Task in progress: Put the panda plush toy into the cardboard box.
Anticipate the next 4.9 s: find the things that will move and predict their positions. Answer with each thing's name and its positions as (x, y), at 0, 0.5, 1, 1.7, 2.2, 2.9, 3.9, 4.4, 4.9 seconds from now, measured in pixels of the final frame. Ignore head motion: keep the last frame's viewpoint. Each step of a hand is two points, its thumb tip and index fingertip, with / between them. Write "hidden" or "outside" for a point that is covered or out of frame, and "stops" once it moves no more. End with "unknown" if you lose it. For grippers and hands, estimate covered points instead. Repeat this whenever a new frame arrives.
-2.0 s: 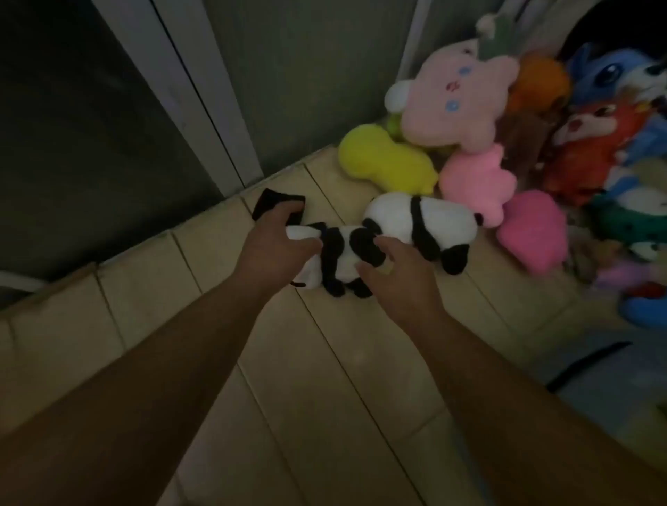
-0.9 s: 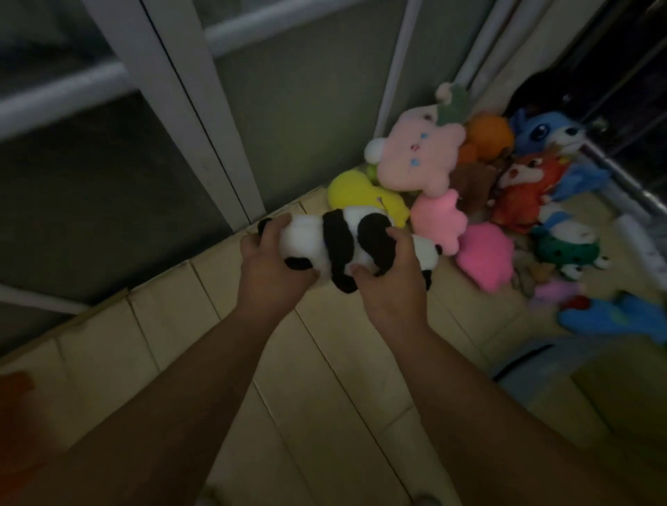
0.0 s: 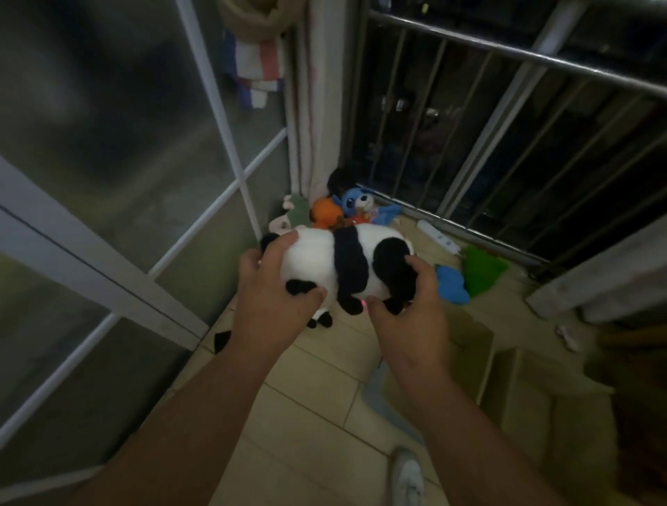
sitting panda plush toy: (342, 267) (431, 303) (453, 319) (432, 342) stops
lying panda plush toy with a thin black stripe: (320, 317) (320, 317) (320, 317) (320, 317) (320, 317) (320, 317) (320, 317) (320, 317) (301, 311)
left hand: (321, 289)/(297, 234) (447, 310)/(438, 260) (494, 308)/(485, 270) (484, 300)/(479, 268) (479, 295)/(472, 263) (411, 294)/(394, 266) (282, 315)/(269, 299) (292, 316)/(279, 303) (299, 316)/(284, 301)
right hand: (367, 297)/(400, 253) (494, 331)/(532, 299) (535, 332)/(559, 304) (524, 323)/(533, 309) (515, 308)/(522, 292) (444, 293)/(447, 272) (310, 308)/(314, 291) (312, 312)/(319, 298) (307, 305)/(316, 293)

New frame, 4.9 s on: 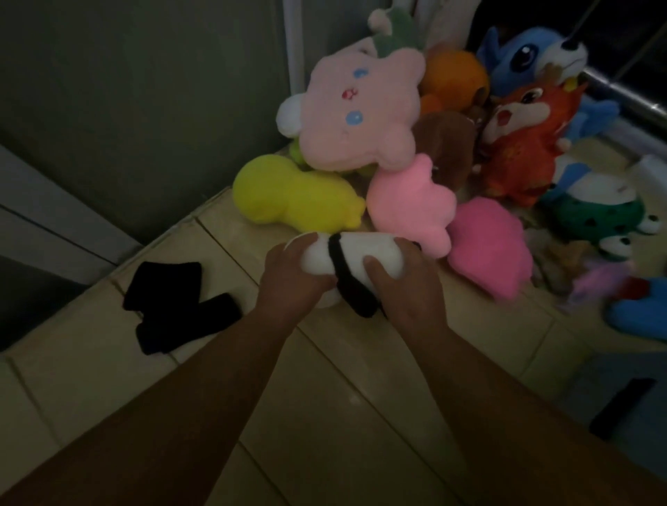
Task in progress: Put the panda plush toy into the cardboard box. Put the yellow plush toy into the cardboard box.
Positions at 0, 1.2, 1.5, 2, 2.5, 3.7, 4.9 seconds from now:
lying panda plush toy with a thin black stripe: (349, 268) hidden hidden hidden hidden outside outside

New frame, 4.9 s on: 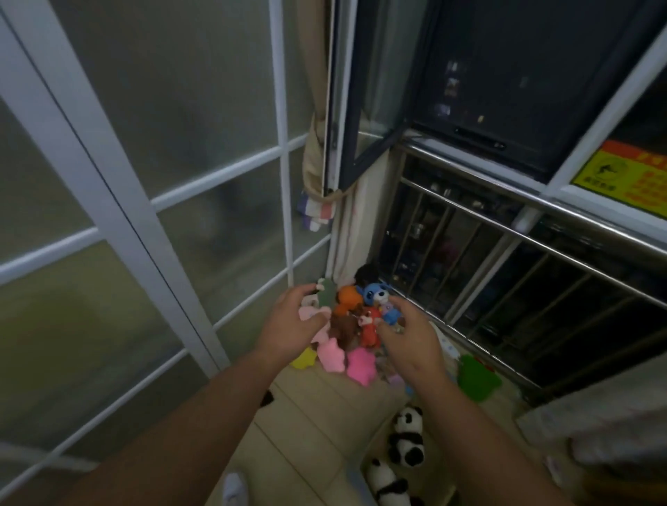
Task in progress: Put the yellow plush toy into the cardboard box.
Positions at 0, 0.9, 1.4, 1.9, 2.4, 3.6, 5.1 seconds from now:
yellow plush toy: (304, 359) (304, 359) (304, 359) (304, 359) (292, 351) (300, 311) (558, 361)
left hand: (326, 311)/(317, 285) (257, 264)/(251, 250) (276, 294)/(272, 283) (286, 333)/(282, 324) (285, 352)/(278, 340) (281, 316)/(282, 308) (555, 353)/(527, 325)
right hand: (377, 319)/(382, 299) (297, 280)/(302, 267) (304, 306)/(309, 296) (300, 343)/(305, 334) (297, 358)/(306, 349) (317, 320)/(322, 320) (590, 368)/(626, 359)

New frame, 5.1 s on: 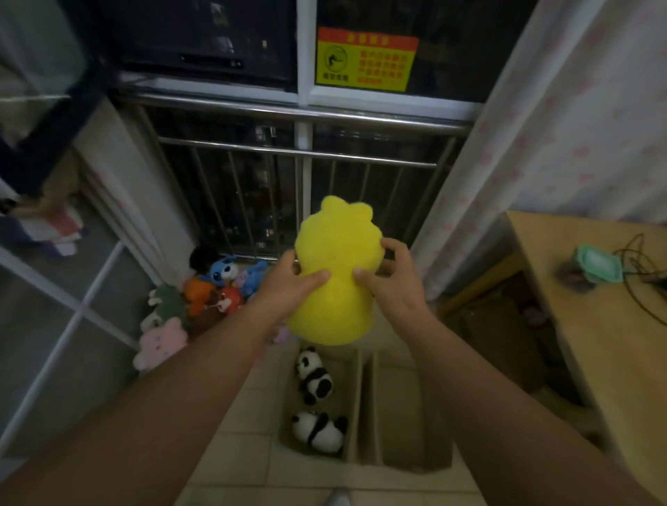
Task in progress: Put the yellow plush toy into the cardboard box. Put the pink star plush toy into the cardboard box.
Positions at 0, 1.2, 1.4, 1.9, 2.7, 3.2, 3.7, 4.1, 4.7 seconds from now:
yellow plush toy: (336, 271) (339, 379) stops
left hand: (328, 267)/(306, 249) (344, 266)/(331, 262) (342, 260)/(332, 258) (333, 259)/(327, 253) (135, 276)/(131, 272) (148, 295)/(149, 294) (194, 346)/(193, 345) (209, 356)/(195, 351) (205, 349)/(199, 352)
right hand: (353, 266)/(378, 240) (375, 281)/(388, 261) (370, 275)/(381, 256) (360, 272)/(369, 252) (187, 282)/(183, 262) (179, 297)/(185, 285) (213, 348)/(215, 338) (212, 356)/(214, 341) (210, 362)/(211, 352)

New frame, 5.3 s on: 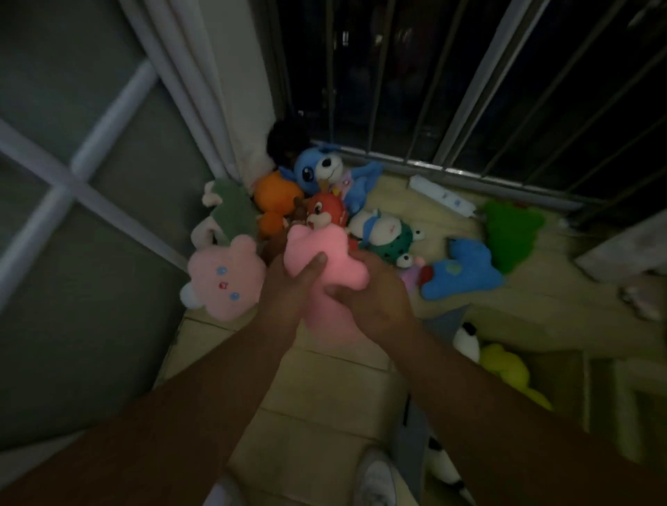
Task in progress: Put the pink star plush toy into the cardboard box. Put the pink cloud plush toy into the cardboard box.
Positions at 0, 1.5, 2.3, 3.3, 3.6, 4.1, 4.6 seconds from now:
light pink star plush toy: (325, 276) hidden hidden (485, 416) stops

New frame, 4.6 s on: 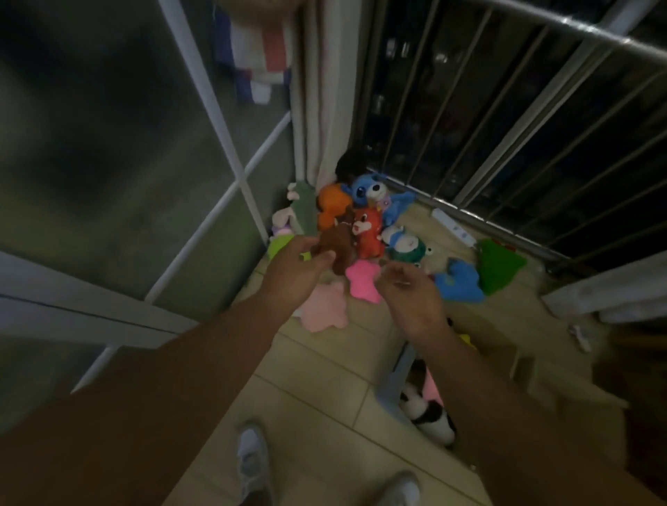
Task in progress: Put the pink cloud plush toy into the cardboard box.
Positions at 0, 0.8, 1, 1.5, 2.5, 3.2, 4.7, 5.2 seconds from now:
pale pink cloud plush toy with a bear face: (323, 307) (323, 307) (323, 307) (323, 307) (375, 265) outside outside outside
left hand: (332, 252)/(323, 240) (317, 298)/(307, 289) (318, 299)/(304, 287) (318, 303)/(306, 288) (361, 260)/(348, 238) outside outside outside
right hand: (375, 278)/(379, 269) (333, 306)/(340, 298) (332, 303)/(339, 295) (329, 304)/(338, 292) (389, 264)/(407, 244) outside outside outside

